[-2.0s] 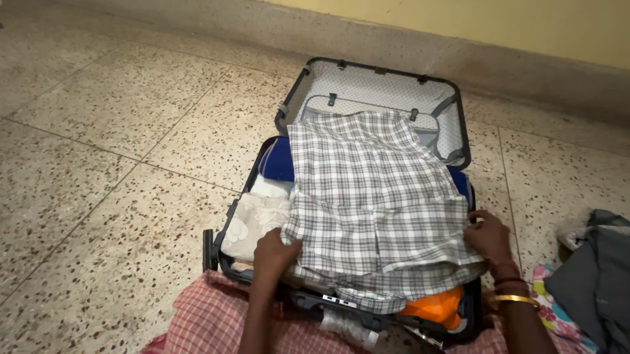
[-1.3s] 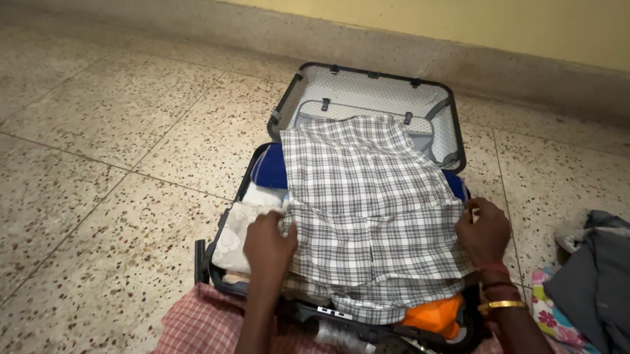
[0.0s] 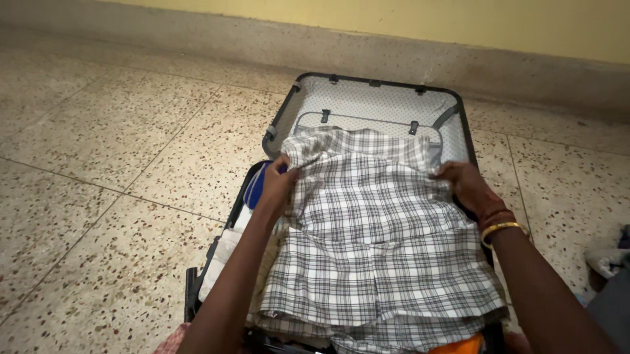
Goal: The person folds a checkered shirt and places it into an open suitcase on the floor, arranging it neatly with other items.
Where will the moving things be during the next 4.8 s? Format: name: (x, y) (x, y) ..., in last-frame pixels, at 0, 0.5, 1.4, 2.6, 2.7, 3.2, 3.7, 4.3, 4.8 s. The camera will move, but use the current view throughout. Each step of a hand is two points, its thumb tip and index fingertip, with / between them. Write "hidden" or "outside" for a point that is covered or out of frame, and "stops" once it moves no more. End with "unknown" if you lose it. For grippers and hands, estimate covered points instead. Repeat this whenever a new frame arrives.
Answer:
grey and white checkered shirt: (374, 234) (375, 236) (376, 238) (378, 240) (378, 241) (374, 243) (371, 241) (368, 259) (372, 254)
left hand: (298, 170)/(294, 166) (279, 126)/(295, 142) (290, 169)/(296, 164) (275, 209)/(282, 201) (277, 222)/(286, 213) (299, 227)/(292, 202) (283, 206)/(289, 195) (277, 271)/(280, 261) (275, 253)/(267, 238)
right hand: (452, 184)/(441, 179) (429, 164)/(438, 168) (446, 159)/(440, 167) (475, 192)/(463, 190) (473, 190)/(465, 190) (414, 199)/(418, 156) (447, 171)/(456, 154) (474, 265)/(474, 243) (446, 253)/(460, 228)

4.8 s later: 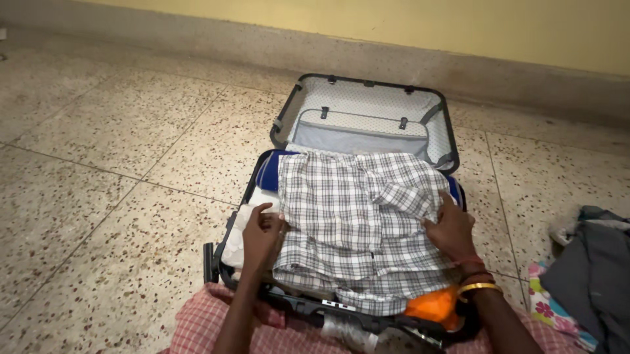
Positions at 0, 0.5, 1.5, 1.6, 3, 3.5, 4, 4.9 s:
left hand: (281, 219)/(274, 208) (274, 209)/(272, 214) (283, 213)/(283, 215) (281, 217)/(278, 214) (285, 154)/(289, 153) (288, 147)/(286, 156) (265, 159)/(273, 168) (286, 209)/(290, 204)
right hand: (422, 219)/(433, 199) (449, 221)/(445, 217) (401, 220)/(406, 214) (398, 217)/(399, 206) (329, 228)/(329, 228) (347, 154)/(345, 145) (351, 144)/(352, 142) (339, 248)/(346, 220)

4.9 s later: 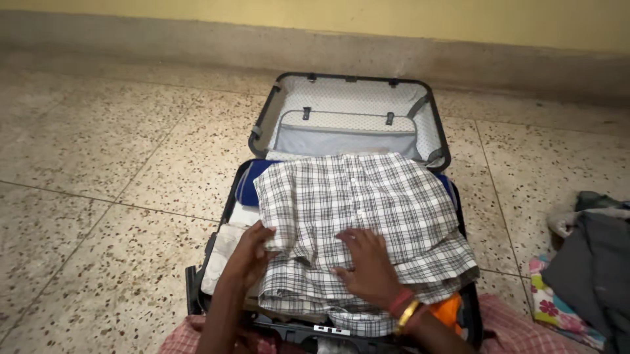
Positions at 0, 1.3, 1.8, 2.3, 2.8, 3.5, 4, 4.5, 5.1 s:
grey and white checkered shirt: (360, 229) (359, 237) (359, 238) (363, 241) (362, 235) (366, 235) (372, 241) (366, 238) (366, 235)
left hand: (273, 229)/(278, 221) (263, 247)/(263, 242) (268, 279)/(266, 270) (276, 284)/(269, 288) (262, 224)/(263, 231) (263, 178)/(265, 179) (268, 185)/(264, 188) (272, 181)/(267, 183) (260, 183)/(259, 187)
right hand: (333, 269)/(338, 237) (383, 261)/(368, 247) (380, 301)/(370, 284) (351, 306)/(355, 293) (323, 306)/(315, 265) (313, 296)/(310, 290) (320, 297)/(315, 284) (321, 174)/(320, 169) (328, 165)/(328, 156)

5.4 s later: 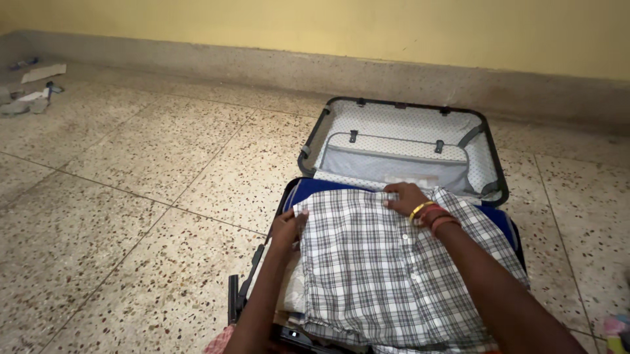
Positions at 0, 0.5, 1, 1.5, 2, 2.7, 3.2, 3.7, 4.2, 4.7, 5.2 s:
left hand: (307, 213)/(307, 216) (308, 198)/(305, 199) (342, 199)/(341, 192) (475, 338)/(483, 304) outside/(457, 331) (466, 201)/(467, 199) (458, 191)/(461, 190) (470, 185)/(471, 181) (460, 186)/(463, 183) (464, 186)/(462, 184) (455, 189)/(456, 185)
right hand: (383, 204)/(386, 190) (400, 188)/(400, 186) (532, 258)/(535, 262) (528, 271)/(530, 273) (541, 292)/(541, 300) (515, 299)/(525, 290) (530, 300)/(538, 301) (527, 297)/(530, 289) (516, 298)/(534, 295) (525, 299)/(535, 298) (524, 297)/(542, 296)

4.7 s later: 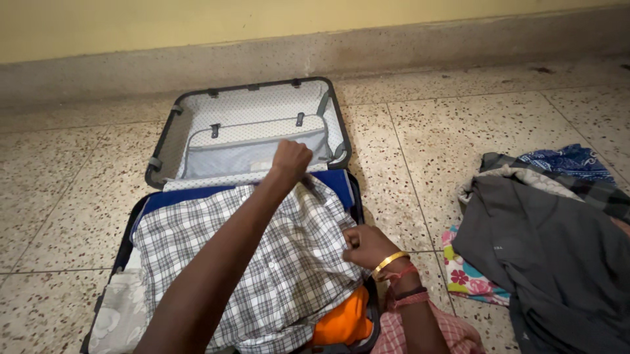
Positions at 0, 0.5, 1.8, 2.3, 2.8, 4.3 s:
grey and white checkered shirt: (250, 267) (248, 265) (250, 266) (238, 278) (256, 266) (256, 265)
left hand: (302, 165)/(301, 163) (296, 170)/(296, 165) (295, 227)/(288, 209) (196, 294)/(190, 279) (203, 298)/(201, 282) (154, 215)/(157, 218)
right hand: (345, 256)/(352, 252) (341, 255)/(353, 250) (350, 233)/(355, 230) (311, 209)/(310, 198) (308, 185)/(319, 176) (281, 227)/(284, 209)

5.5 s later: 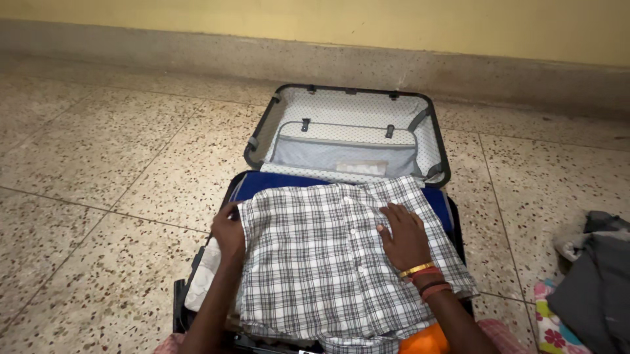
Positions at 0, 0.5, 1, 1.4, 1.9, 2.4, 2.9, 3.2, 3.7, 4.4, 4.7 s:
left hand: (251, 208)/(246, 201) (268, 209)/(272, 196) (244, 196)/(244, 192) (228, 189)/(244, 191) (247, 199)/(257, 202) (249, 203)/(242, 199) (264, 200)/(258, 201) (260, 189)/(262, 200) (263, 203)/(241, 189) (280, 293)/(250, 263) (278, 306)/(241, 275)
right hand: (381, 227)/(384, 210) (382, 227)/(385, 211) (381, 226)/(384, 210) (383, 226)/(385, 209) (385, 226)/(387, 210) (386, 224)/(389, 210) (420, 197)/(430, 188) (421, 186)/(432, 182) (430, 189)/(432, 183) (367, 301)/(362, 265) (363, 318)/(360, 285)

